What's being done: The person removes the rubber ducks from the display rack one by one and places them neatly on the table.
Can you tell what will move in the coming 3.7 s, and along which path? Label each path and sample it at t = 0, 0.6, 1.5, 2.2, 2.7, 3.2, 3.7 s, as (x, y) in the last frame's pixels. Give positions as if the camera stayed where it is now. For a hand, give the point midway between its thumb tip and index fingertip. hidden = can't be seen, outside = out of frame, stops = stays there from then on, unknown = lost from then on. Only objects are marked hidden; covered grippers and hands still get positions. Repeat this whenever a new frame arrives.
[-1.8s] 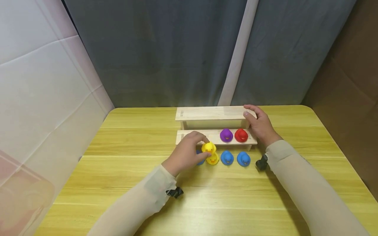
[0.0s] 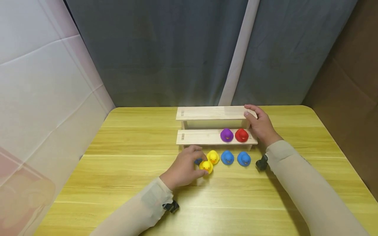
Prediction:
left hand: (199, 167) (199, 168) (199, 170) (201, 162) (205, 150) (211, 141) (214, 137)

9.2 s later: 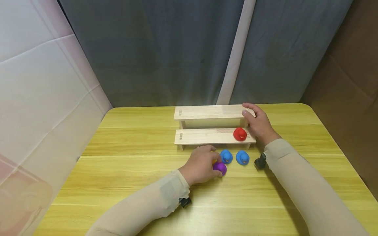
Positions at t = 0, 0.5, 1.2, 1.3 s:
left hand: (213, 170) (214, 168) (223, 146) (224, 144)

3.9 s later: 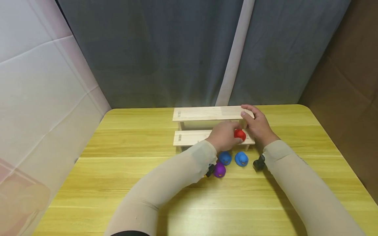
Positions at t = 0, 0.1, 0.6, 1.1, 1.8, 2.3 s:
red rubber duck: (239, 136) (240, 136) (241, 140) (238, 151) (236, 160) (234, 164)
left hand: (233, 135) (233, 135) (235, 141) (232, 152) (229, 160) (228, 164)

